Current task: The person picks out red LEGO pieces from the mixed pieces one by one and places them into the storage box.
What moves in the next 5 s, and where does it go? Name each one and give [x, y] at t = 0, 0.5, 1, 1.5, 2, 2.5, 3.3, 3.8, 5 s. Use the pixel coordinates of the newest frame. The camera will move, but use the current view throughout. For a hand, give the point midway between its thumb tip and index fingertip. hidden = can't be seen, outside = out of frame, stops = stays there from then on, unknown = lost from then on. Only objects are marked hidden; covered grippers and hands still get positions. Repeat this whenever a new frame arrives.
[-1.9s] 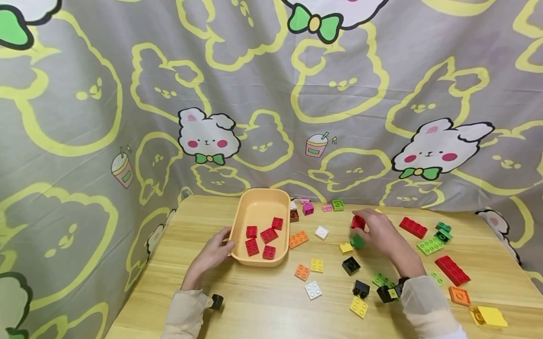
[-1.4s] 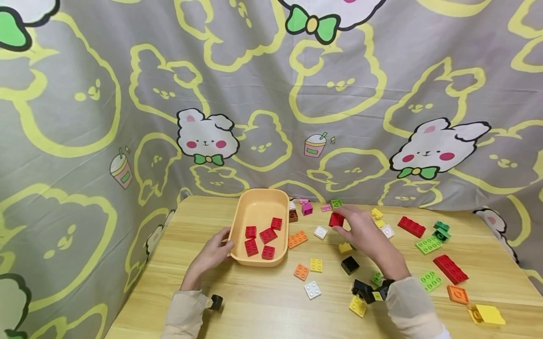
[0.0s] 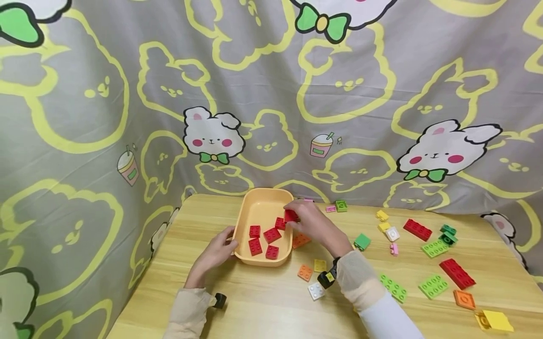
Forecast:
small red square brick: [291, 216] [275, 213] [266, 217] stops
right hand: [286, 218] [269, 215] [264, 221] [265, 226] [268, 216] [301, 222] [384, 228] [444, 240] [452, 270]

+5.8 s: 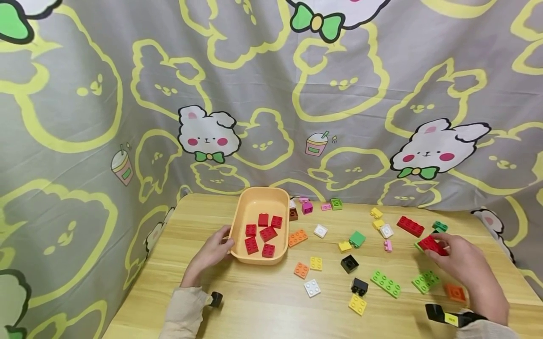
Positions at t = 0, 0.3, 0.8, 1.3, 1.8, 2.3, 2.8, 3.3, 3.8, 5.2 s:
long red brick: [434, 247] [420, 242] [398, 236] [380, 231] [355, 229] [324, 219] [288, 206] [272, 198] [269, 202] [273, 208]
right hand: [432, 248] [419, 243] [396, 237] [377, 230] [351, 229] [319, 218] [286, 205] [272, 200] [269, 206] [288, 189]

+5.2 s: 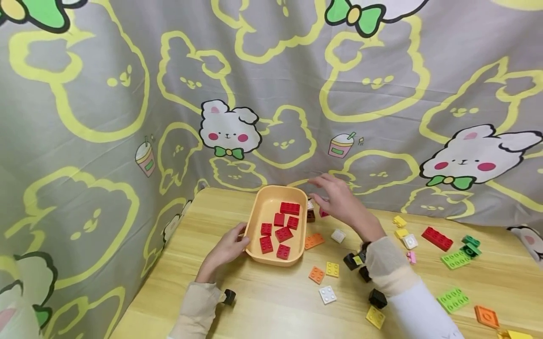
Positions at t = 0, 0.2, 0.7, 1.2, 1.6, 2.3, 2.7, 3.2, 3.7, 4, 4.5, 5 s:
long red brick: [437, 238] [437, 238] [437, 238] [437, 238] [437, 238] [439, 237] [438, 236] [438, 232] [418, 227] [399, 228] [373, 224] [346, 216]
right hand: [309, 191] [327, 194] [388, 211] [436, 227] [441, 232] [435, 237] [435, 237] [433, 233] [413, 225] [395, 226] [366, 222] [340, 214]

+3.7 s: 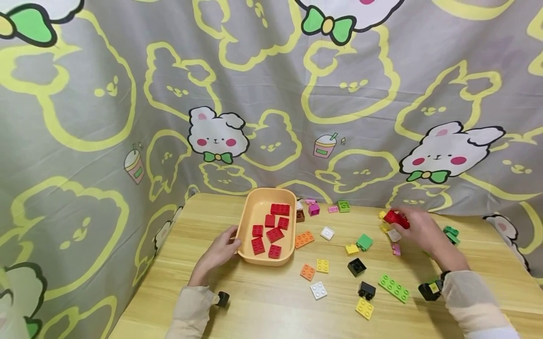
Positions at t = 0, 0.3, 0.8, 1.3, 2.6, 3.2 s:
long red brick: [396, 219] [380, 221] [355, 218] [329, 212] [270, 203] hidden
right hand: [395, 219] [379, 221] [351, 218] [326, 211] [272, 207] unknown

